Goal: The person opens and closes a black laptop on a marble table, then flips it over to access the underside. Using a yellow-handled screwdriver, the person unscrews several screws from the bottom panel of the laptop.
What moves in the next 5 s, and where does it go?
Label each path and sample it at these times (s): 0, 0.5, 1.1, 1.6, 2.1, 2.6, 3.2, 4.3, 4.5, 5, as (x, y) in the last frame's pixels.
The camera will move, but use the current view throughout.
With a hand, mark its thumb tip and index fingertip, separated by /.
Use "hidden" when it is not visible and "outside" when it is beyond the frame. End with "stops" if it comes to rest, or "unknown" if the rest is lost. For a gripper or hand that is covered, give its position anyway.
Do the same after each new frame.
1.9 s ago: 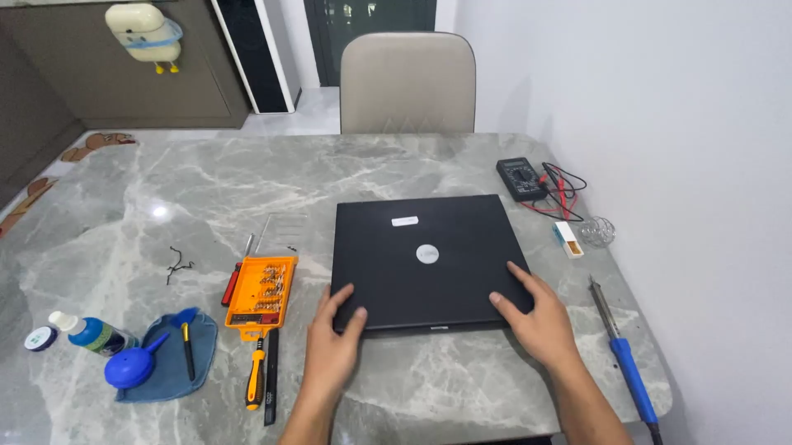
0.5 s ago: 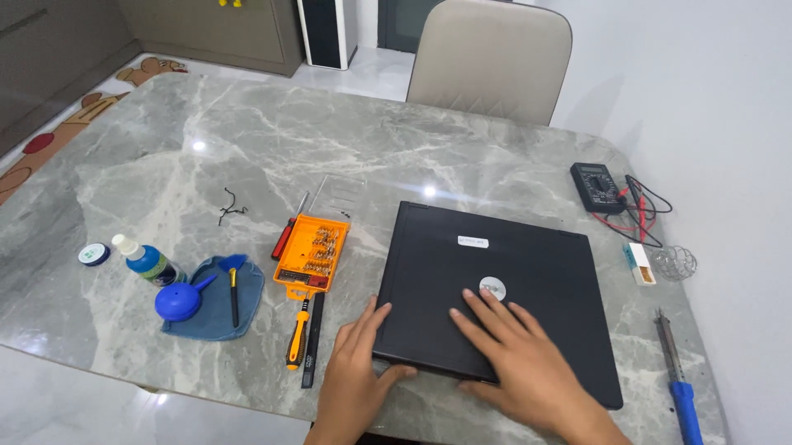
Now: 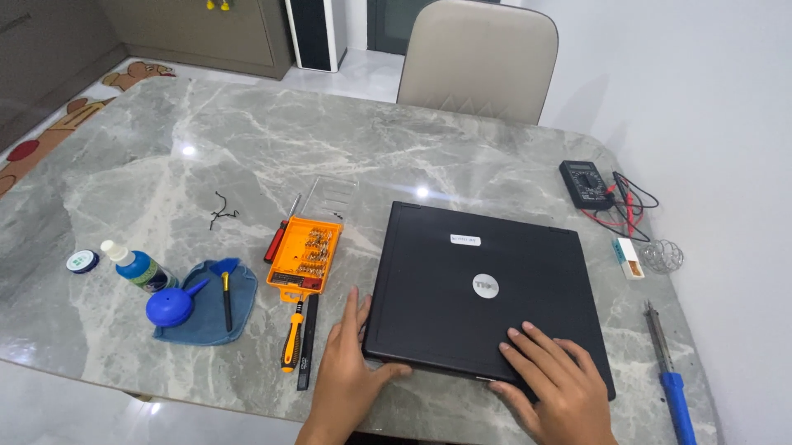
black Dell laptop: (488, 294) (490, 295) (508, 289) (500, 235) (497, 222) (493, 219) (505, 219) (489, 223) (491, 224) (494, 213)
left hand: (412, 366)/(349, 286) (413, 371)/(352, 285) (412, 369)/(384, 312) (409, 369)/(383, 313) (408, 367)/(381, 312) (408, 370)/(383, 315) (408, 322)/(374, 269) (401, 170)/(401, 172) (419, 167)/(399, 166) (534, 139)/(509, 85)
right hand: (490, 380)/(503, 347) (484, 381)/(488, 349) (524, 316)/(525, 301) (567, 99)/(576, 101) (555, 53)/(563, 58) (543, 45)/(545, 56) (631, 162)/(641, 156) (594, 185)/(580, 195) (583, 180)/(574, 194) (590, 191)/(580, 197)

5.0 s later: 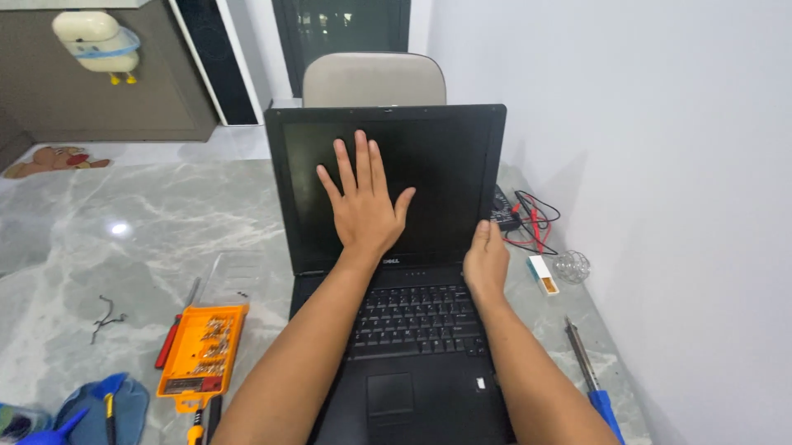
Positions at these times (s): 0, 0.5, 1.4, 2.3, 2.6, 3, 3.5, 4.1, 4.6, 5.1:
left hand: (414, 186)/(374, 141) (433, 268)/(448, 228) (288, 234)/(302, 226) (297, 234)/(306, 222) (288, 228)/(307, 215) (277, 240)/(299, 237) (281, 229)/(303, 220) (280, 234)/(298, 224) (280, 229)/(306, 223) (279, 231)/(306, 228)
right hand: (486, 222)/(483, 226) (485, 224)/(488, 224) (368, 179)/(421, 143) (263, 202)/(296, 144) (253, 271)/(244, 233) (273, 237)/(278, 172) (378, 295)/(369, 282) (331, 286)/(323, 275) (453, 238)/(448, 238) (407, 169)/(398, 169)

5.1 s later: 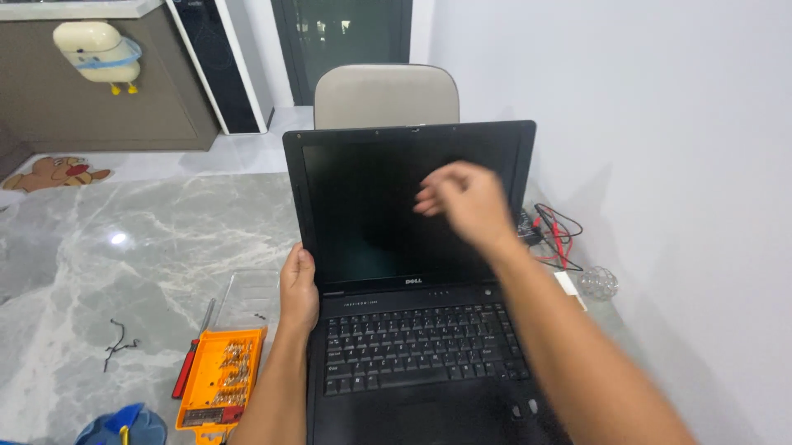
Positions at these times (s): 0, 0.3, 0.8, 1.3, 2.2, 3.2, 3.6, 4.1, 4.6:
black Dell laptop: (418, 287) (418, 287) (418, 287) (418, 287) (424, 292) (429, 328) (430, 334) (427, 333) (446, 405)
left hand: (297, 247)/(324, 244) (299, 248)/(322, 244) (297, 247)/(324, 241) (309, 246)/(323, 234) (279, 255)/(323, 263) (404, 197)/(375, 178) (377, 195)/(354, 196) (272, 183)/(296, 196) (268, 313)/(307, 334)
right hand: (434, 184)/(423, 185) (350, 257)/(340, 252) (423, 207)/(412, 203) (553, 167)/(553, 170) (563, 220)/(522, 203) (438, 189)/(445, 170) (453, 191)/(453, 181) (546, 176)/(538, 165) (630, 296)/(584, 303)

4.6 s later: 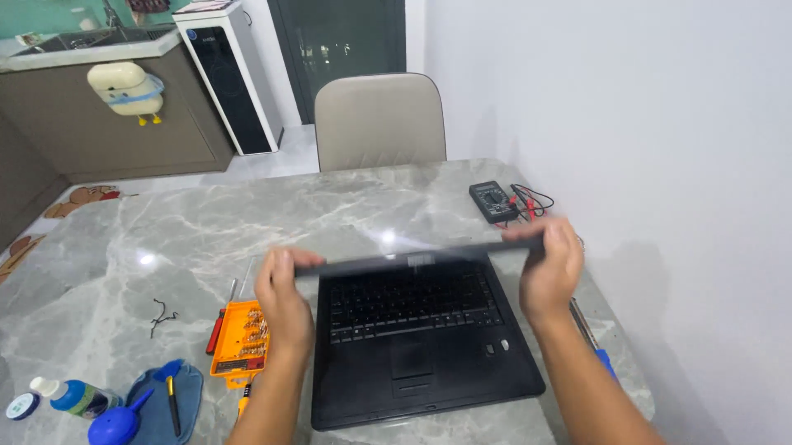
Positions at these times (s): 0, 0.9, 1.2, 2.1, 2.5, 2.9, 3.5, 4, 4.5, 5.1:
black Dell laptop: (418, 319) (421, 319) (409, 322) (403, 264) (406, 262) (404, 261) (411, 278) (417, 325) stops
left hand: (280, 250)/(310, 270) (429, 411)/(409, 362) (426, 411)/(411, 362) (422, 412)/(430, 379) (420, 417)/(429, 392) (422, 417)/(429, 389) (422, 421)/(434, 383) (339, 412)/(315, 409) (375, 409)/(375, 392) (373, 413)/(375, 401)
right hand: (555, 224)/(524, 237) (466, 354)/(469, 330) (457, 291)/(460, 276) (425, 125)/(427, 132) (419, 120)/(423, 129) (422, 124)/(427, 131) (433, 166)/(441, 167) (460, 354)/(465, 335) (455, 396)/(461, 375) (426, 405)/(438, 386)

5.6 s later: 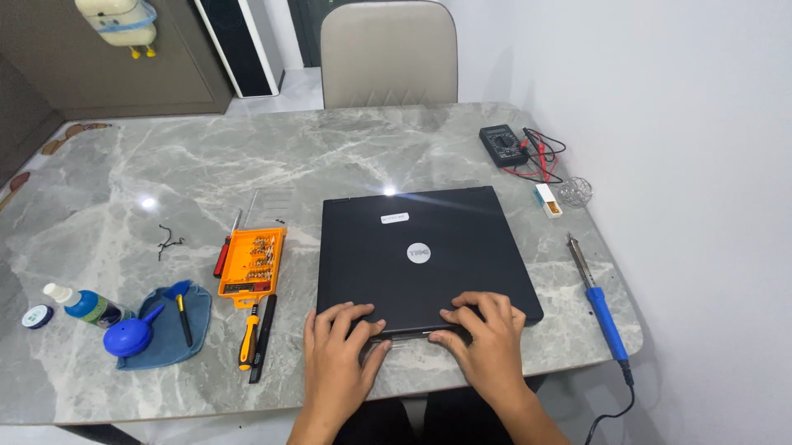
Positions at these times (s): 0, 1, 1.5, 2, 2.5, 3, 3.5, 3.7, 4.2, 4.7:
black Dell laptop: (422, 261) (419, 262) (416, 249) (412, 201) (409, 194) (409, 195) (410, 193) (410, 193) (415, 197) (432, 205)
left hand: (388, 342)/(381, 329) (371, 351)/(295, 283) (331, 306)/(308, 304) (342, 343)/(347, 319) (372, 341)/(343, 309) (370, 349)/(339, 306) (341, 310)/(301, 285) (338, 262)/(303, 233) (327, 192)/(332, 191) (348, 215)/(339, 214)
right hand: (428, 336)/(443, 319) (433, 316)/(437, 306) (429, 212)/(436, 195) (411, 44)/(415, 61) (404, 35)/(410, 45) (419, 42)/(416, 33) (523, 169)/(535, 154) (507, 287)/(529, 257) (511, 310)/(528, 312) (580, 271)/(600, 261)

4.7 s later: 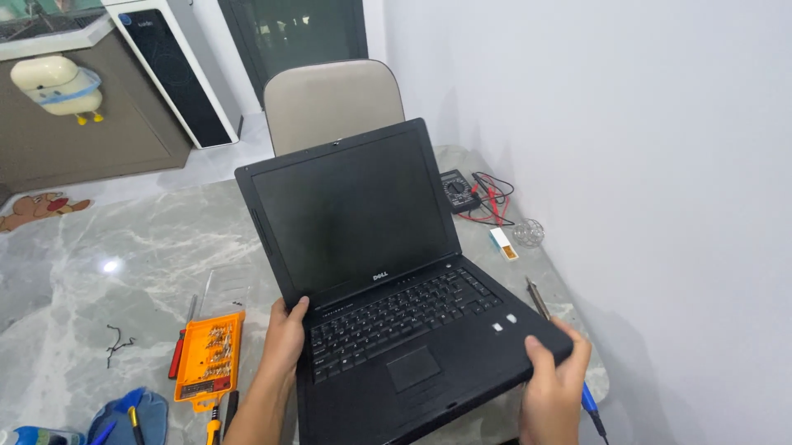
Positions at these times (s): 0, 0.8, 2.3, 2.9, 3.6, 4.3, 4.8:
black Dell laptop: (384, 287) (392, 299) (380, 262) (389, 248) (386, 246) (378, 255) (370, 258)
left hand: (303, 298)/(297, 293) (310, 312)/(306, 303) (239, 298)/(264, 276) (249, 243)/(253, 245) (264, 258)/(260, 243) (290, 292)/(276, 275) (303, 294)/(290, 280)
right hand: (535, 338)/(554, 322) (544, 323)/(561, 287) (513, 158)/(506, 183) (509, 149)/(479, 158) (514, 156)/(482, 154) (534, 164)/(496, 175) (515, 163)/(504, 163)

